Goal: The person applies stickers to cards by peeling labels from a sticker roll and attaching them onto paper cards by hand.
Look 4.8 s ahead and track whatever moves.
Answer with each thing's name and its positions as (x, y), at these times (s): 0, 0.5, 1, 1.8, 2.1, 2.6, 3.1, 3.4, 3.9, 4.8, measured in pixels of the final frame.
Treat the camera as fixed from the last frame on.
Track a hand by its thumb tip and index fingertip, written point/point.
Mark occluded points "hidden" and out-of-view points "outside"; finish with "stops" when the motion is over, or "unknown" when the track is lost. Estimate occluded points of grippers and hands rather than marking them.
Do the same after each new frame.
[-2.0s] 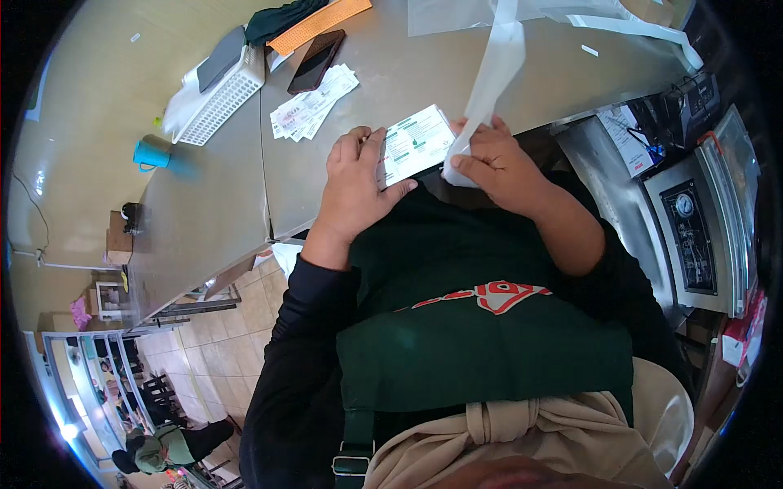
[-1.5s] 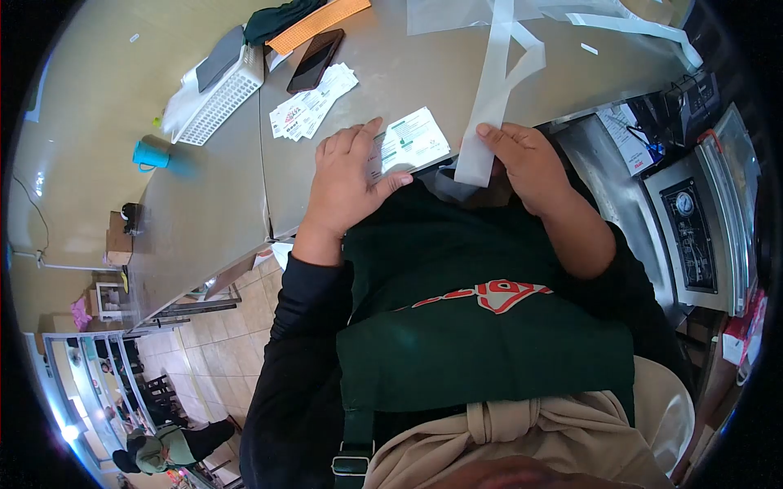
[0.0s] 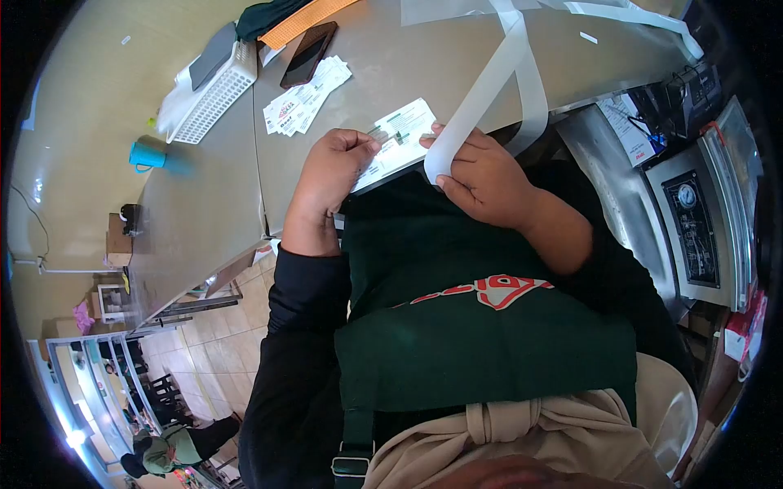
long white sticker backing strip: (486, 88) (483, 91) (485, 88) (489, 93) (490, 93) (490, 88) (490, 87) (490, 87) (488, 91) (478, 104)
white printed paper card: (384, 145) (384, 145) (384, 145) (389, 141) (389, 137) (313, 82) (309, 90) (306, 94) stops
left hand: (381, 145)/(377, 148) (388, 149)/(380, 155) (399, 148)/(372, 147) (358, 173)/(357, 152) (363, 168)/(359, 162) (288, 115)/(285, 111) (298, 105)/(295, 107) (320, 110)/(299, 106) (390, 179)/(370, 126) (437, 186)/(440, 165)
right hand: (444, 178)/(440, 168) (445, 174)/(441, 165) (446, 174)/(441, 164) (457, 177)/(448, 175) (457, 177)/(450, 174) (454, 179)/(447, 171) (452, 182)/(446, 172) (452, 182)/(447, 172) (447, 168)/(451, 164) (468, 135)/(456, 152)

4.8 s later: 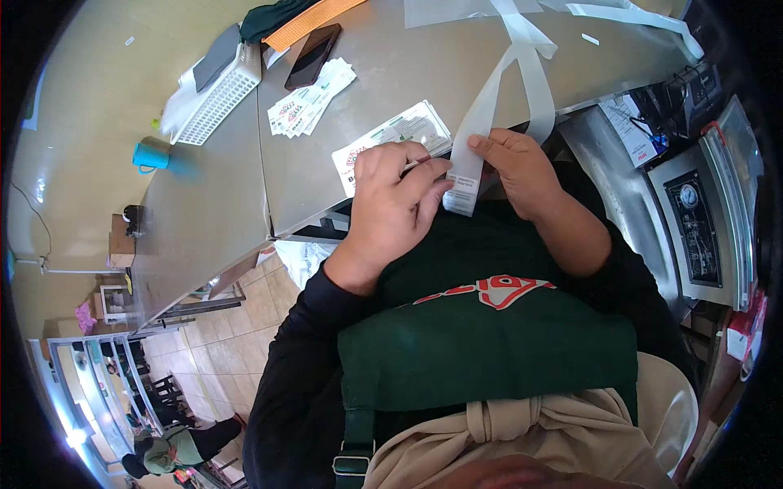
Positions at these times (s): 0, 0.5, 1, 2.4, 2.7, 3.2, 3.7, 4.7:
long white sticker backing strip: (482, 105) (490, 102) (493, 92) (497, 92) (499, 91) (498, 90) (498, 89) (503, 103)
white printed paper card: (390, 147) (390, 147) (390, 147) (391, 142) (390, 141) (393, 141) (319, 73) (312, 95)
small clear printed sticker: (462, 186) (450, 179) (386, 147) hidden hidden hidden hidden hidden
left hand: (442, 187)/(445, 166) (440, 188)/(435, 179) (381, 154)/(380, 158) (361, 177)/(364, 162) (369, 176)/(363, 169) (364, 168)/(363, 158) (288, 102)/(289, 102) (447, 188)/(441, 150)
right hand: (472, 136)/(461, 153) (474, 134)/(461, 149) (450, 170)/(441, 153) (456, 171)/(451, 164) (454, 172)/(452, 162) (454, 174)/(450, 163) (454, 174)/(452, 163) (480, 130)/(463, 141)

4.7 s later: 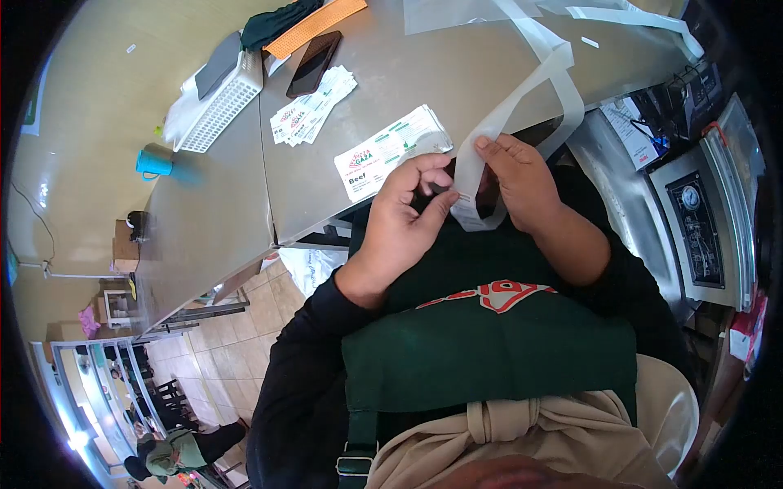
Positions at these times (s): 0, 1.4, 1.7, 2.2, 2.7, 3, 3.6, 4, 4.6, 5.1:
long white sticker backing strip: (503, 110) (505, 104) (505, 103) (508, 101) (514, 110) (516, 111) (514, 109) (510, 108) (508, 108) (478, 116)
white printed paper card: (390, 152) (390, 152) (390, 152) (390, 152) (396, 149) (397, 151) (396, 150) (337, 97) (313, 103) (313, 105)
small clear printed sticker: (464, 198) (392, 150) (394, 150) hidden hidden hidden hidden hidden hidden hidden
left hand: (448, 196)/(442, 158) (392, 158)/(383, 163) (397, 159)/(382, 161) (395, 161)/(367, 141) (379, 192)/(369, 151) (358, 165)/(354, 159) (370, 175)/(361, 170) (301, 128)/(298, 130) (314, 117)/(309, 119) (429, 209)/(430, 188)
right hand: (480, 138)/(463, 149) (449, 185)/(448, 178) (448, 185)/(443, 166) (451, 183)/(439, 161) (462, 170)/(454, 159) (466, 167)/(454, 151) (461, 173)/(453, 163) (457, 178)/(450, 169) (459, 164)/(451, 170) (454, 155)/(443, 174)

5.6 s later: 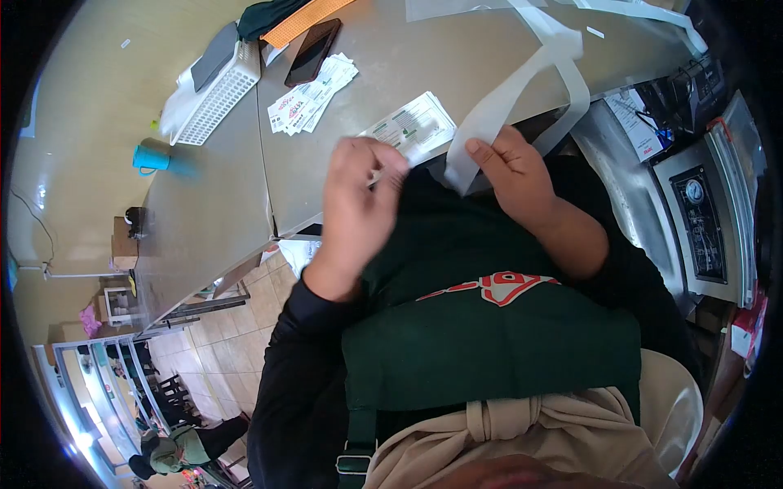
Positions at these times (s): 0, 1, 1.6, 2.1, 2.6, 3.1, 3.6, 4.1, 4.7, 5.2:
long white sticker backing strip: (502, 100) (515, 91) (518, 99) (516, 97) (515, 97) (505, 96) (507, 90) (506, 90) (474, 102) (461, 101)
white printed paper card: (399, 138) (399, 138) (398, 135) (396, 137) (397, 137) (374, 109) (322, 80) (317, 91) (311, 95) (311, 95)
small clear printed sticker: (403, 164) (402, 141) hidden hidden hidden hidden hidden hidden hidden hidden
left hand: (401, 165)/(395, 162) (406, 147)/(366, 148) (367, 164)/(366, 150) (371, 166)/(364, 163) (371, 174)/(365, 158) (331, 136)/(325, 134) (299, 89)/(303, 90) (315, 73)/(295, 84) (434, 185)/(417, 144) (429, 192)/(424, 169)
right hand: (466, 146)/(459, 148) (455, 168)/(442, 143) (462, 168)/(450, 139) (456, 170)/(449, 149) (458, 173)/(452, 157) (449, 187)/(442, 171) (446, 180)/(443, 173) (445, 172)/(441, 160) (459, 124)/(446, 139) (448, 158)/(431, 165)

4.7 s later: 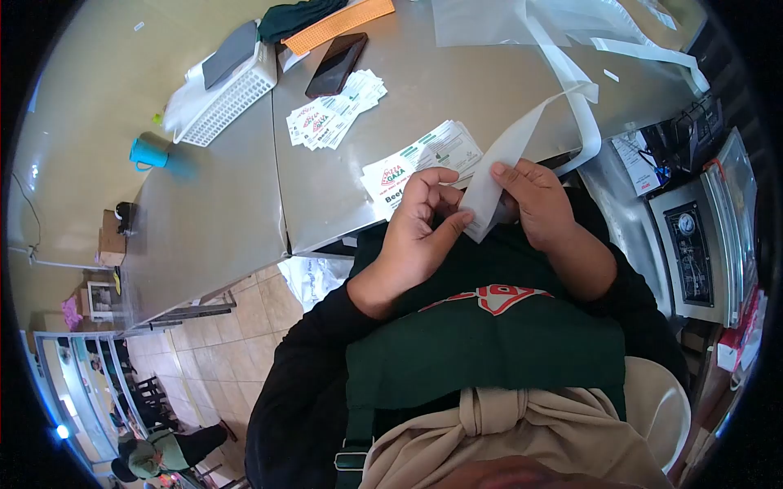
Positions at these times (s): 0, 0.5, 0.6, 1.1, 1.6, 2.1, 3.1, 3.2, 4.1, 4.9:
long white sticker backing strip: (511, 142) (500, 140) (500, 142) (500, 147) (535, 141) (535, 141) (543, 143) (545, 143) (543, 136) (506, 129)
small clear printed sticker: hidden (476, 214) (478, 216) (478, 225) (418, 157) (426, 164) hidden hidden hidden hidden
left hand: (467, 217)/(455, 177) (460, 223)/(460, 202) (462, 224)/(467, 206) (461, 232)/(465, 219) (415, 165)/(412, 169) (429, 168)/(415, 174) (421, 207)/(413, 167) (416, 211)/(413, 170) (419, 211)/(406, 178) (422, 190)/(405, 172)
right hand: (497, 161)/(480, 173) (483, 192)/(464, 197) (485, 192)/(463, 193) (485, 200)/(471, 205) (475, 206)/(468, 193) (477, 202)/(470, 188) (485, 203)/(477, 193) (487, 200)/(478, 188) (485, 193)/(480, 182) (479, 204)/(453, 202)

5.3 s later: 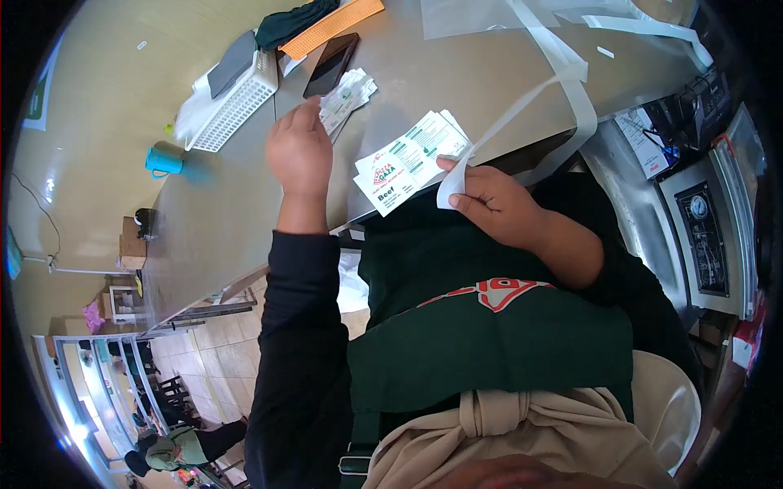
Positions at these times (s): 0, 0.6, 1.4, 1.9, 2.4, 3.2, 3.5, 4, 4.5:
long white sticker backing strip: (504, 121) (519, 119) (495, 114) (509, 106) (525, 103) (529, 99) (530, 99) (539, 106) (535, 107)
white printed paper card: (410, 163) (410, 163) (410, 163) (410, 163) (410, 163) (410, 163) (422, 156) stops
small clear printed sticker: hidden hidden (466, 195) (416, 159) (415, 153) hidden hidden hidden hidden
left hand: (313, 114)/(319, 104) (335, 120)/(322, 114) (454, 204)/(453, 185) (407, 163)/(405, 162) (415, 162)/(405, 162) (415, 161)/(386, 143) (416, 198)/(407, 161) (388, 167)/(382, 165) (397, 185)/(389, 177)
right hand: (455, 202)/(452, 200) (457, 193)/(453, 193) (474, 159)/(462, 174) (473, 167)/(469, 175) (464, 181)/(463, 168) (471, 181)/(463, 168) (473, 182)/(465, 171) (481, 187)/(466, 165) (476, 192)/(466, 178)

